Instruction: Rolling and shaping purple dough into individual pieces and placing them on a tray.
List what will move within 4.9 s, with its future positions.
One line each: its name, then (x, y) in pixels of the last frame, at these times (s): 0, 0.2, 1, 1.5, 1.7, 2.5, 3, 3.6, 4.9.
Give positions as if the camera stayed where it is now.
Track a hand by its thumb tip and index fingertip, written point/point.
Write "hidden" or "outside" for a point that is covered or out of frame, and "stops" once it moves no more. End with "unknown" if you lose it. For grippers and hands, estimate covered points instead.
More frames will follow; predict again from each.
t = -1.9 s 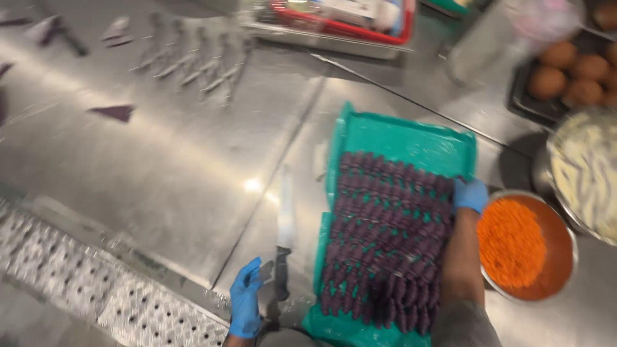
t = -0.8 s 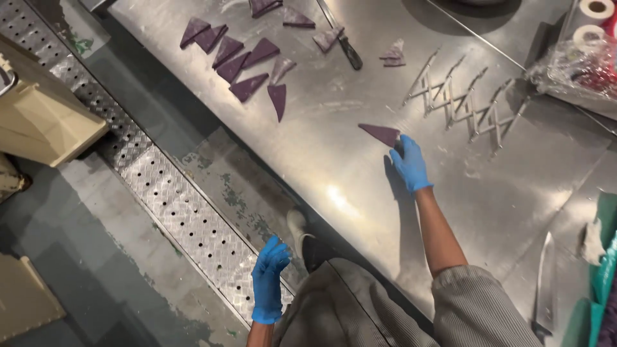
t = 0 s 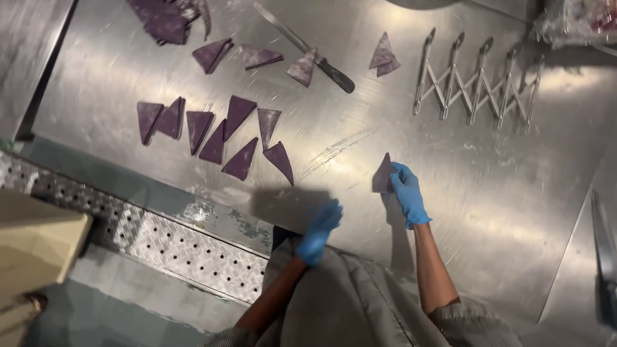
purple dough piece: (383, 175) (359, 210) (379, 212) (389, 204) (387, 203) (390, 179) (400, 188) (402, 199) (403, 201)
left hand: (337, 213)/(338, 203) (348, 215)/(353, 215) (355, 223)/(358, 226) (378, 249)/(378, 223) (377, 248)/(377, 221) (381, 250)/(382, 220) (377, 248)/(384, 224) (368, 226)/(374, 215) (377, 228)/(376, 218)
right hand: (391, 173)/(390, 164) (368, 209)/(369, 197) (377, 204)/(369, 202) (380, 197)/(374, 196) (380, 196)/(374, 194) (397, 127)/(391, 132) (400, 198)/(407, 185) (394, 234)/(398, 222) (386, 230)/(394, 221)

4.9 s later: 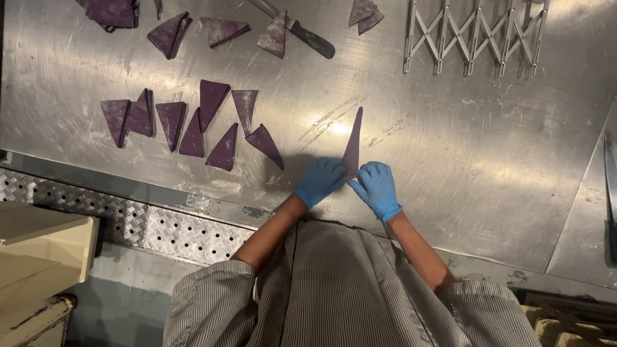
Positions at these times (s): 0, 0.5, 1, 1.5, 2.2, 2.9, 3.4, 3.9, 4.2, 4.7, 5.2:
purple dough piece: (352, 151) (352, 150) (349, 146) (348, 144) (348, 142) (355, 147) (347, 155) (358, 178) (399, 201) (535, 245) (600, 224)
left hand: (344, 181)/(342, 170) (346, 172)/(344, 163) (337, 170)/(343, 163) (343, 171)/(343, 163) (346, 168)/(346, 155) (353, 149)/(350, 137) (341, 167)/(353, 161) (348, 183)/(366, 176) (387, 204)/(402, 201) (530, 248)/(543, 245) (573, 218)/(595, 206)
right hand: (349, 183)/(356, 172) (350, 177)/(356, 172) (349, 174)/(351, 164) (349, 170)/(350, 162) (346, 169)/(349, 158) (354, 162)/(362, 139) (348, 168)/(344, 137) (359, 185)/(364, 152) (402, 208)/(418, 176) (538, 254)/(565, 227) outside

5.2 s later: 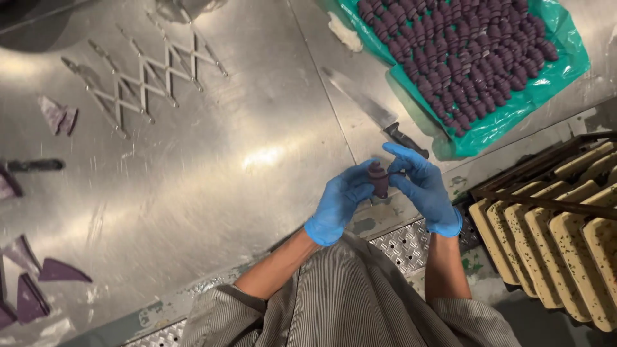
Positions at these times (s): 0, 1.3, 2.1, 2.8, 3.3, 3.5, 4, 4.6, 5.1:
purple dough piece: (379, 179) outside outside hidden hidden hidden hidden hidden hidden
purple dough piece: (62, 272) (62, 272) (62, 272) (62, 272) (206, 227) (216, 229) (248, 237) (289, 247) (278, 230)
left hand: (367, 187)/(373, 164) (346, 57)/(345, 54) (309, 161)/(307, 153) (325, 234)/(309, 235) (310, 303)/(301, 298) (287, 315)/(277, 309) (261, 264)/(262, 249) (288, 255)/(285, 239) (307, 256)/(303, 250)
right hand: (389, 183)/(387, 149) outside outside (278, 146)/(281, 143) (198, 243)/(181, 242) (206, 241)/(196, 237) (257, 236)/(254, 227) (281, 231)/(279, 239) (269, 221)/(268, 226)

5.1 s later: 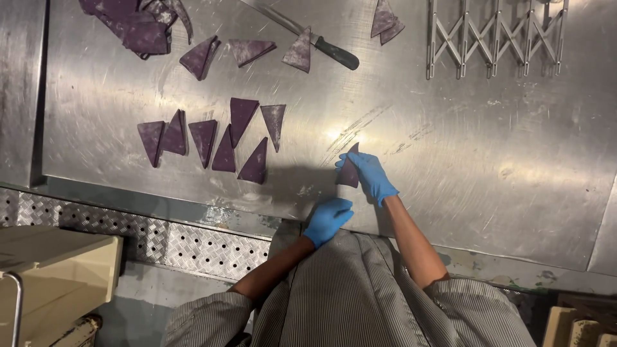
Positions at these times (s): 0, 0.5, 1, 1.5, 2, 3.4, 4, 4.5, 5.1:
purple dough piece: (349, 169) (350, 162) (351, 143) (350, 134) (354, 154) stops
left hand: (350, 213)/(349, 205) (361, 208)/(358, 179) (363, 208)/(359, 175) (367, 206)/(360, 173) (347, 194)/(339, 164) (334, 179)/(335, 170) (342, 175)/(341, 174) (347, 172)/(346, 160) (343, 176)/(349, 171)
right hand: (351, 154)/(342, 157) (352, 148)/(345, 152) (356, 93)/(348, 100) (354, 57)/(348, 65) (357, 187)/(365, 162) (361, 183)/(363, 175) (355, 181)/(360, 176) (352, 175)/(360, 171) (353, 177)/(355, 169)

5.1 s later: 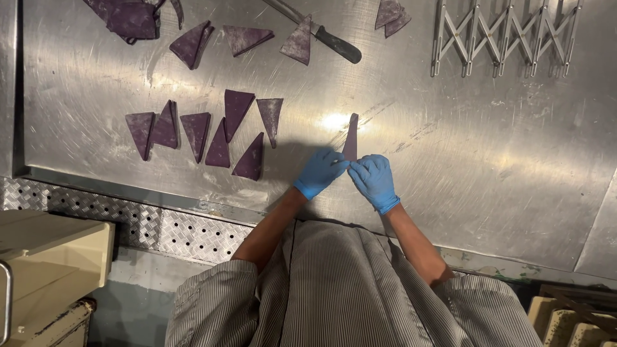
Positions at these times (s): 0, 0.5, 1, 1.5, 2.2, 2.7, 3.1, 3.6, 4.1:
purple dough piece: (350, 144) (349, 144) (346, 144) (341, 142) (370, 171) (430, 206) (564, 246) outside outside
left hand: (340, 168)/(346, 163) (346, 169)/(347, 159) (346, 168)/(345, 155) (346, 158)/(354, 147) (359, 178)/(369, 167) (393, 191)/(407, 193) (487, 222)/(499, 223) (559, 253)/(569, 245) outside
right hand: (350, 170)/(352, 163) (349, 169)/(351, 161) (347, 169)/(349, 157) (347, 166)/(351, 155) (366, 180)/(365, 151) (404, 201)/(412, 175) (491, 235)/(513, 212) (582, 268)/(613, 245) outside

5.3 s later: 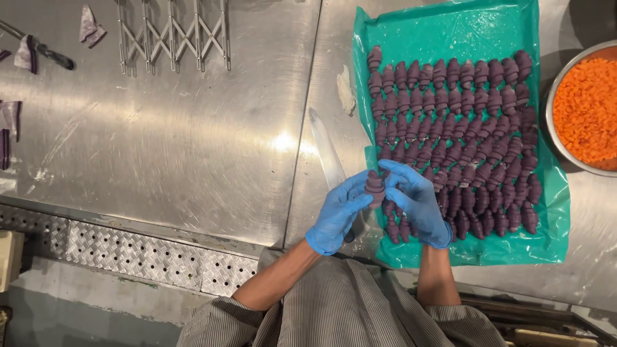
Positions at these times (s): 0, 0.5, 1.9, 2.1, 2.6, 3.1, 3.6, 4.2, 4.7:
purple dough piece: (375, 187) (381, 150) (400, 14) (400, 14) hidden hidden hidden hidden hidden
left hand: (368, 196)/(372, 174) (365, 153)/(372, 139) (292, 191)/(305, 185) (280, 206)/(269, 193) (231, 256)/(223, 242) (193, 286)/(193, 272) (142, 265)/(146, 250) (136, 244)/(123, 225) (157, 234)/(165, 229)
right hand: (387, 193)/(382, 164) (384, 161)/(375, 151) (439, 1)/(439, 24) (389, 65)/(392, 62) (256, 167)/(257, 164) (134, 239)/(113, 213) (111, 225)/(108, 216) (145, 175)/(143, 175) (116, 267)/(124, 259)

